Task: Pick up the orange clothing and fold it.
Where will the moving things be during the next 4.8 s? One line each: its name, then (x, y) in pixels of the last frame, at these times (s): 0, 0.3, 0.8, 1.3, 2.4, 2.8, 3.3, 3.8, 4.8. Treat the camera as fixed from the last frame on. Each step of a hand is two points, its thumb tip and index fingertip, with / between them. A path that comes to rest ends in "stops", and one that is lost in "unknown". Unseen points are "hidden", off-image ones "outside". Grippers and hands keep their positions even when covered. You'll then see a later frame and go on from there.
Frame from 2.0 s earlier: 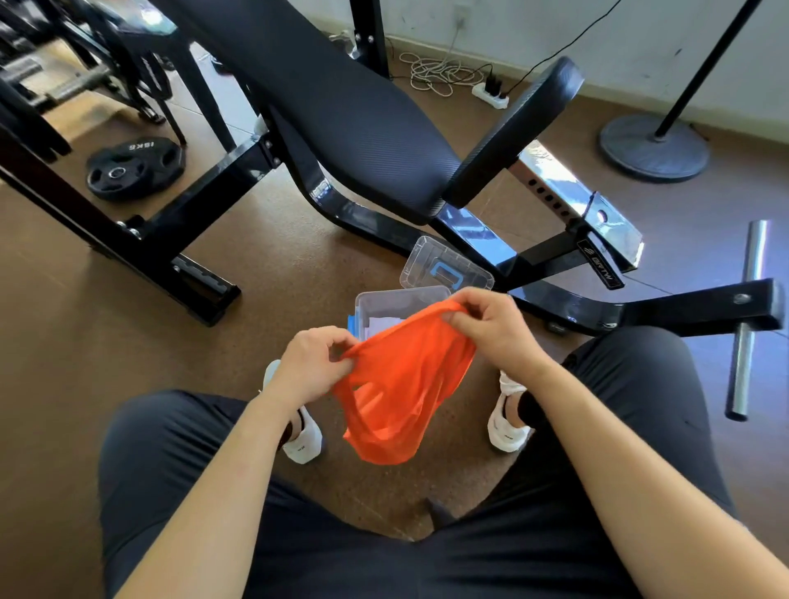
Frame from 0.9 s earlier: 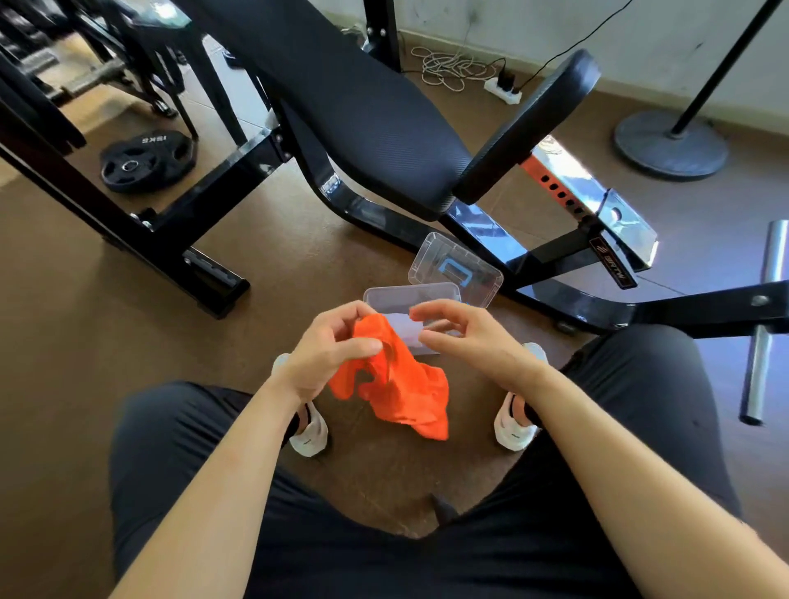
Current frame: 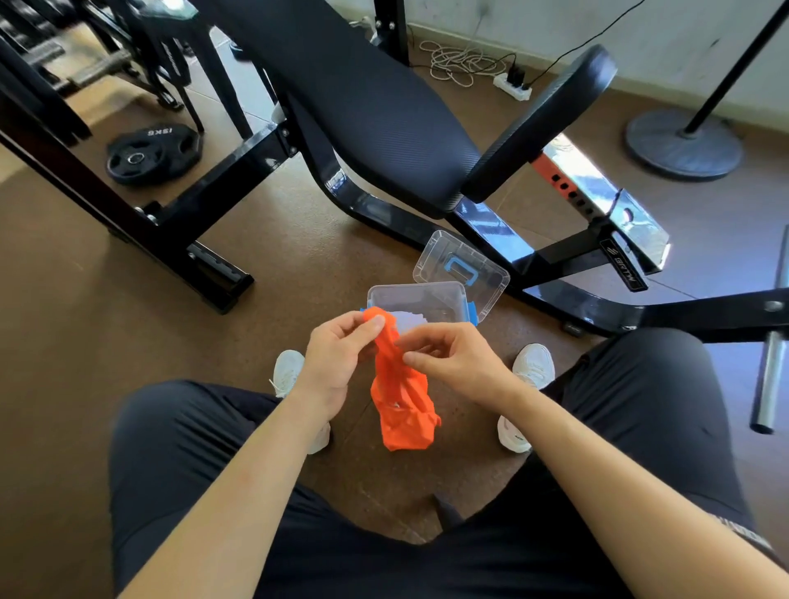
orange sleeveless top: (401, 385) (375, 377) (337, 308) (366, 261) (419, 244) (400, 222) (382, 211) (391, 219) (433, 243)
left hand: (380, 322)/(391, 325) (351, 296)/(348, 316) (211, 143)/(216, 165) (234, 112)/(241, 110) (297, 191)/(301, 190) (276, 100)/(256, 151) (256, 91)/(245, 104) (350, 88)/(345, 106) (419, 231)/(411, 204)
right hand: (408, 357)/(396, 346) (401, 329)/(398, 303) (426, 289)/(409, 289) (510, 203)/(502, 188) (537, 122)/(524, 122) (533, 91)/(536, 105) (517, 76)/(521, 102) (430, 73)/(427, 90) (457, 123)/(453, 121)

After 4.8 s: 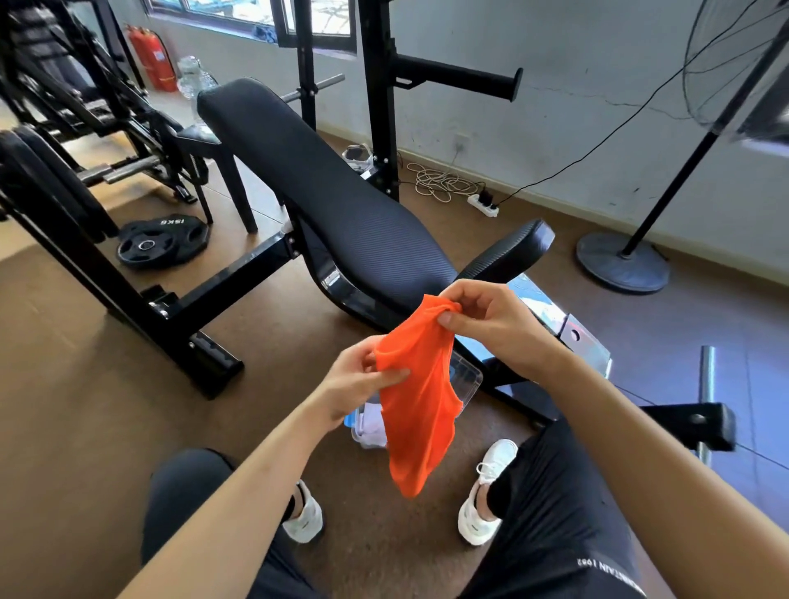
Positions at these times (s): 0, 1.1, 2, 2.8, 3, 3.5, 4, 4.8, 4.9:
orange sleeveless top: (419, 389) (401, 378) (400, 382) (457, 326) (458, 325) (385, 413) (415, 423) (424, 456) (420, 449)
left hand: (408, 375)/(403, 349) (371, 294)/(366, 294) (428, 285)/(430, 282) (435, 386)/(427, 397) (414, 385)/(411, 389) (388, 368)/(393, 363) (401, 379)/(411, 377) (414, 434)/(416, 399) (410, 421)/(413, 394)
right hand: (437, 316)/(434, 316) (468, 313)/(417, 313) (425, 298)/(415, 293) (512, 232)/(499, 187) (550, 231)/(540, 190) (486, 321)/(491, 296) (432, 415)/(449, 373) (432, 426)/(434, 393) (436, 414)/(440, 390)

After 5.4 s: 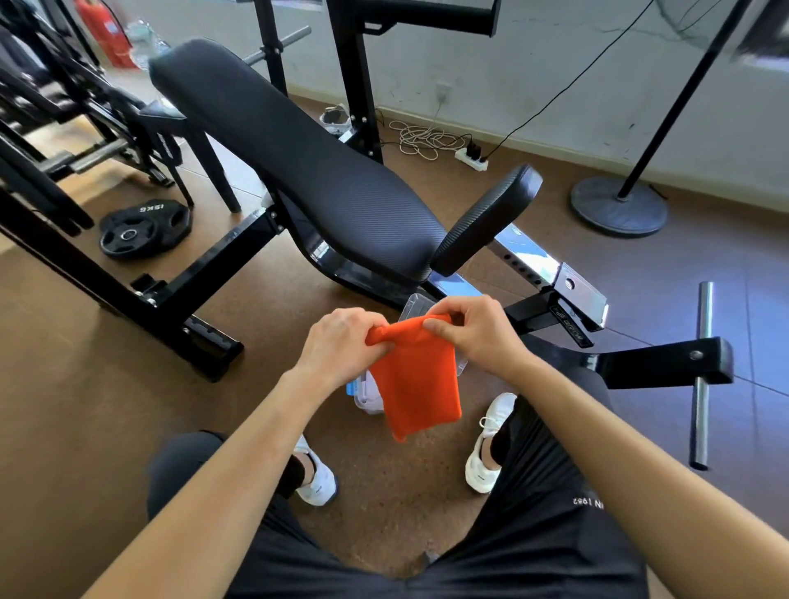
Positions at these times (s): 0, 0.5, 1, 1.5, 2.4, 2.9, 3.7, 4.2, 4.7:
orange sleeveless top: (417, 374) (404, 367) (449, 364) (476, 329) (420, 401) (414, 385) (407, 428) (407, 416) (397, 393)
left hand: (390, 339)/(388, 336) (431, 317)/(409, 309) (442, 378)/(427, 360) (418, 386)/(409, 375) (383, 392)/(380, 396) (408, 385)/(402, 394) (384, 410)/(394, 381) (387, 389)/(393, 393) (367, 379)/(380, 374)
right hand: (426, 322)/(427, 323) (424, 337)/(404, 291) (436, 303)/(440, 297) (532, 247)/(529, 238) (467, 372)/(470, 366) (403, 438)/(398, 414) (415, 404)/(414, 385) (425, 407)/(428, 374) (461, 378)/(463, 380)

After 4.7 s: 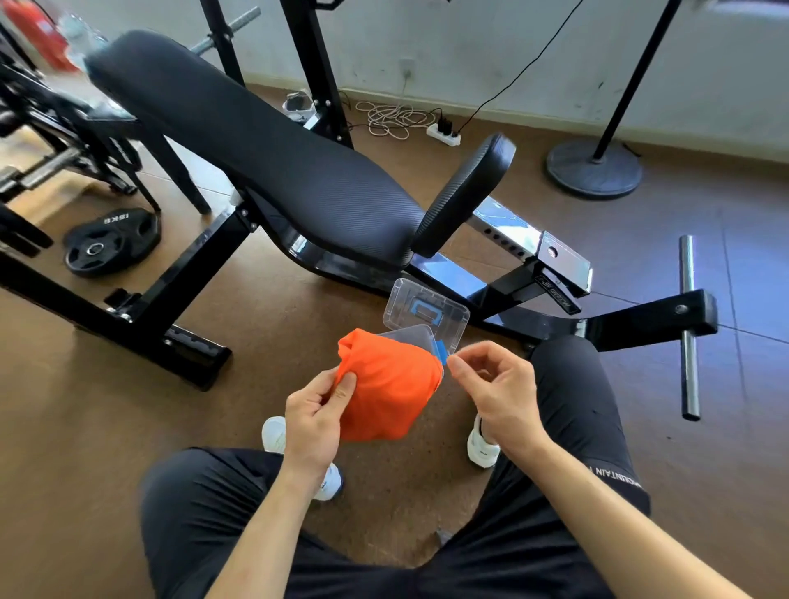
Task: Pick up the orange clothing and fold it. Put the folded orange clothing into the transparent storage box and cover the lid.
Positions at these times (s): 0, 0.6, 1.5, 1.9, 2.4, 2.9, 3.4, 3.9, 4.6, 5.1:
orange sleeveless top: (386, 385) (388, 404) (398, 421) (399, 416) (405, 390) (417, 399) (410, 409) (408, 411) (399, 362) (419, 366)
left hand: (354, 375)/(366, 368) (374, 383)/(380, 375) (380, 389)/(370, 390) (381, 379)/(375, 376) (410, 418)/(389, 374) (411, 449)/(416, 417) (413, 413)/(408, 364) (417, 422)/(408, 373) (399, 361)/(393, 343) (426, 368)/(413, 351)
right hand: (450, 362)/(452, 364) (401, 374)/(407, 343) (432, 414)/(389, 400) (434, 410)/(397, 381) (406, 400)/(397, 370) (417, 402)/(429, 377) (431, 407)/(428, 376) (419, 392)/(414, 370) (419, 364)/(427, 332) (425, 371)/(432, 334)

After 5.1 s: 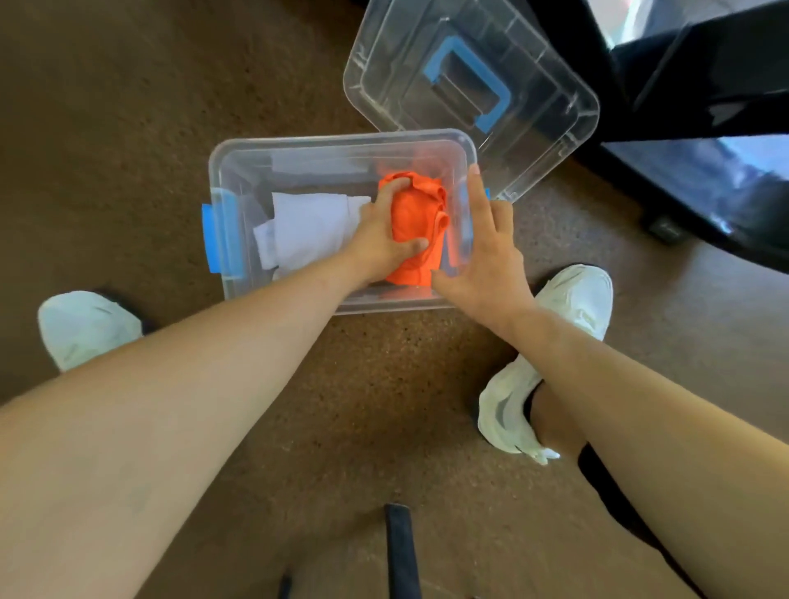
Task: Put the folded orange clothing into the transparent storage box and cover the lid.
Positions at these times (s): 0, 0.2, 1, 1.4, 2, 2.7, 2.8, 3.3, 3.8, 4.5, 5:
clear plastic lid with blue handle: (471, 86) (471, 86) (471, 86) (465, 75) (422, 72) (381, 195) (386, 197) (370, 220) (367, 217) (352, 232) (352, 230)
left hand: (432, 250)/(407, 191) (429, 263)/(406, 188) (426, 267)/(443, 202) (339, 258)/(342, 208) (252, 297)/(240, 247) (213, 256)/(201, 231) (206, 235)/(224, 232) (252, 287)/(218, 252) (248, 291)/(214, 254) (229, 294)/(199, 240) (229, 285)/(171, 230)
right hand: (431, 266)/(476, 170) (426, 269)/(477, 171) (427, 258)/(476, 165) (575, 115)/(610, 83) (502, 164)/(506, 157) (478, 282)/(491, 277) (473, 282)/(482, 259) (459, 268)/(509, 217) (476, 258)/(473, 249) (455, 267)/(478, 256) (447, 271)/(484, 242)

